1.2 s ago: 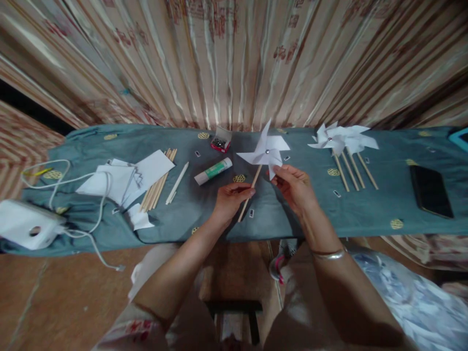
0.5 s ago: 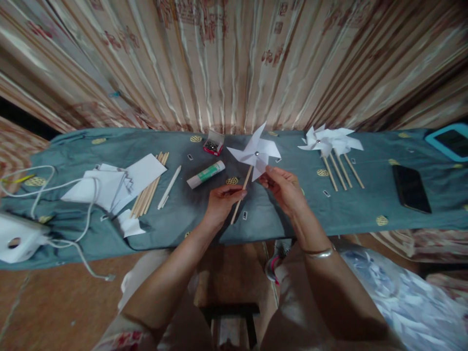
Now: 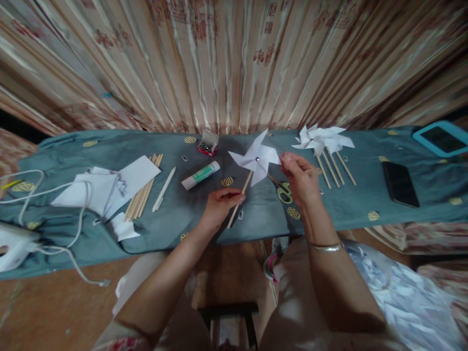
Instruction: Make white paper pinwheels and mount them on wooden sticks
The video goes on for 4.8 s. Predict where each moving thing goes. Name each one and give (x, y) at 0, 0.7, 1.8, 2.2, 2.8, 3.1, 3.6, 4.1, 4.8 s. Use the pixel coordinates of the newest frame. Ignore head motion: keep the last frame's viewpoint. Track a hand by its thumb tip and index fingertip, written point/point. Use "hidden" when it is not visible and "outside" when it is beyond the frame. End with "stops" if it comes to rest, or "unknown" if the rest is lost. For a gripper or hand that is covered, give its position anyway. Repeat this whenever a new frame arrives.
white paper pinwheel on a wooden stick: (256, 162) (254, 161) (251, 157) stops
right hand: (282, 158)/(284, 157) (272, 162)/(275, 164) (260, 170)/(264, 180) (256, 172)/(259, 181) (248, 174)/(249, 176) (252, 170)/(251, 181) (283, 150)/(275, 161) (287, 148)/(272, 160) (271, 158)/(269, 162)

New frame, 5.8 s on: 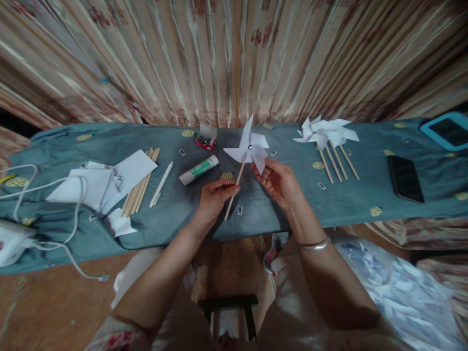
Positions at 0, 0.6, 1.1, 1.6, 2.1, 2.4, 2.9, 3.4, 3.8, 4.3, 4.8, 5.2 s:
white paper pinwheel on a wooden stick: (249, 151) (248, 151) (249, 153) (253, 155) (250, 153) (249, 152) (249, 152) (246, 148) (232, 141) (221, 137) (221, 137) (260, 132)
left hand: (244, 186)/(237, 186) (244, 186)/(237, 185) (245, 188)/(238, 186) (246, 191)/(239, 189) (245, 189)/(238, 187) (244, 189)/(237, 186) (244, 188)/(237, 186) (243, 186)/(236, 184) (235, 180)/(230, 179) (229, 178)/(226, 176) stops
right hand: (262, 158)/(259, 161) (258, 158)/(256, 165) (291, 144)/(285, 157) (274, 151)/(272, 155) (271, 154)/(270, 157) (270, 153)/(269, 158) (267, 155)/(265, 161) (274, 150)/(268, 160) (246, 182)/(245, 191) (213, 207)/(224, 205) (215, 203)/(225, 204) (254, 192)/(258, 196)

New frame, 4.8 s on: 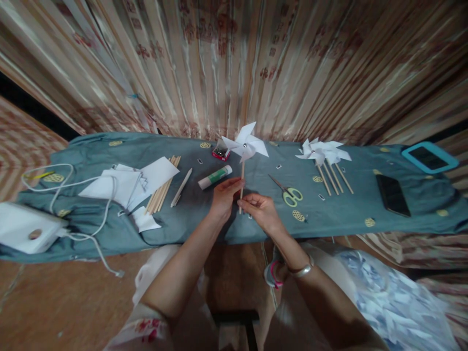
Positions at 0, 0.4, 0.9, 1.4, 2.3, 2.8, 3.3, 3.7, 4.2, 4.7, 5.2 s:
white paper pinwheel on a wooden stick: (244, 149) (275, 147) (316, 149) (309, 151) stops
left hand: (247, 182)/(243, 182) (245, 182)/(240, 181) (247, 185)/(242, 183) (246, 184)/(243, 183) (244, 195)/(241, 192) (236, 317)/(223, 343) (181, 250)/(169, 264) (172, 184)/(168, 174) (165, 175)/(168, 177) (164, 177)/(166, 181) (163, 179)/(163, 182)
right hand: (234, 203)/(241, 206) (266, 196)/(268, 202) (316, 187)/(319, 192) (316, 187)/(318, 191) (314, 184)/(320, 187) (236, 200)/(234, 203) stops

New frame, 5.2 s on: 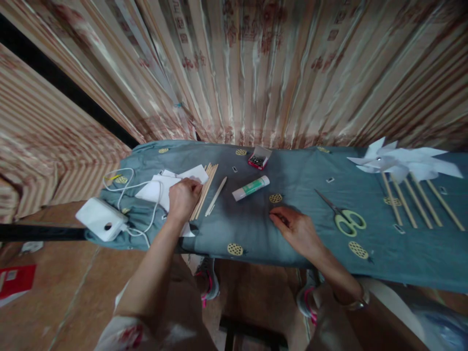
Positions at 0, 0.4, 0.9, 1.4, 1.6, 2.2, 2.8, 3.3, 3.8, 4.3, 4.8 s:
white paper square: (195, 175) (198, 179) (198, 180) (203, 180) (240, 186) (281, 234) (279, 231) (276, 226) (274, 226) (276, 225) (277, 230)
left hand: (200, 186)/(199, 187) (198, 187)/(198, 190) (195, 187)/(197, 189) (196, 180)/(199, 181) (234, 208)/(236, 206) (279, 254)/(284, 252) (267, 234)/(268, 234) (273, 256)/(284, 239) (272, 262)/(278, 239) (268, 259)/(278, 238) (257, 257)/(264, 247)
right hand: (272, 216)/(269, 217) (272, 216)/(269, 217) (272, 217)/(269, 217) (275, 219)/(270, 218) (290, 216)/(286, 207) (305, 261)/(293, 246) (290, 233)/(286, 232) (286, 227)/(284, 229) (284, 225)/(285, 229) (281, 232)/(284, 219) (305, 232)/(301, 224)

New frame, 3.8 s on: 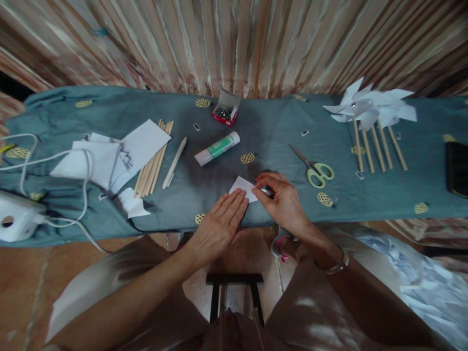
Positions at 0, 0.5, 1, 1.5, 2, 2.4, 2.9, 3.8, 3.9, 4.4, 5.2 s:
white paper square: (243, 190) (245, 189) (246, 193) (246, 194) (248, 200) (252, 197) (263, 205) (263, 199) (263, 199) (263, 192) (263, 191)
left hand: (243, 226)/(248, 203) (240, 224)/(248, 202) (226, 225)/(233, 213) (222, 213)/(224, 208) (244, 198)/(235, 171) (241, 194)/(230, 166) (233, 209)/(260, 201) (249, 209)/(250, 205) (249, 207)/(250, 196) (261, 228)/(275, 209) (265, 232)/(274, 205)
right hand: (255, 188)/(255, 191) (251, 196)/(255, 181) (275, 192)/(271, 184) (261, 197)/(260, 182) (267, 201)/(258, 201) (278, 208)/(269, 206) (281, 214)/(270, 212) (282, 205)/(280, 208) (281, 204)/(281, 207) (281, 200)/(283, 207) (281, 199)/(284, 208)

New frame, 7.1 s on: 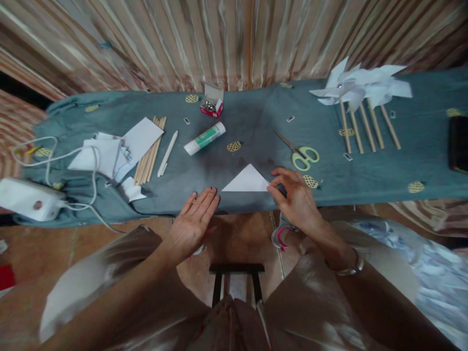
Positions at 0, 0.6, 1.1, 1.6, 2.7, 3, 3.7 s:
white paper square: (249, 180) (244, 173) (247, 168) (241, 154) (213, 128) (221, 130) (222, 130)
green-handled scissors: (298, 152) (298, 152) (298, 152) (294, 152) (251, 190) stops
left hand: (213, 220)/(220, 198) (223, 163)/(226, 169) (242, 171)/(235, 174) (232, 154)/(228, 154) (204, 134)/(202, 137) (212, 133)/(208, 143) (214, 134)/(210, 142)
right hand: (271, 187)/(271, 189) (268, 187)/(267, 190) (288, 165)/(287, 155) (294, 160)/(295, 153) (253, 204)/(237, 193) (251, 202)/(237, 191) (248, 199)/(236, 190)

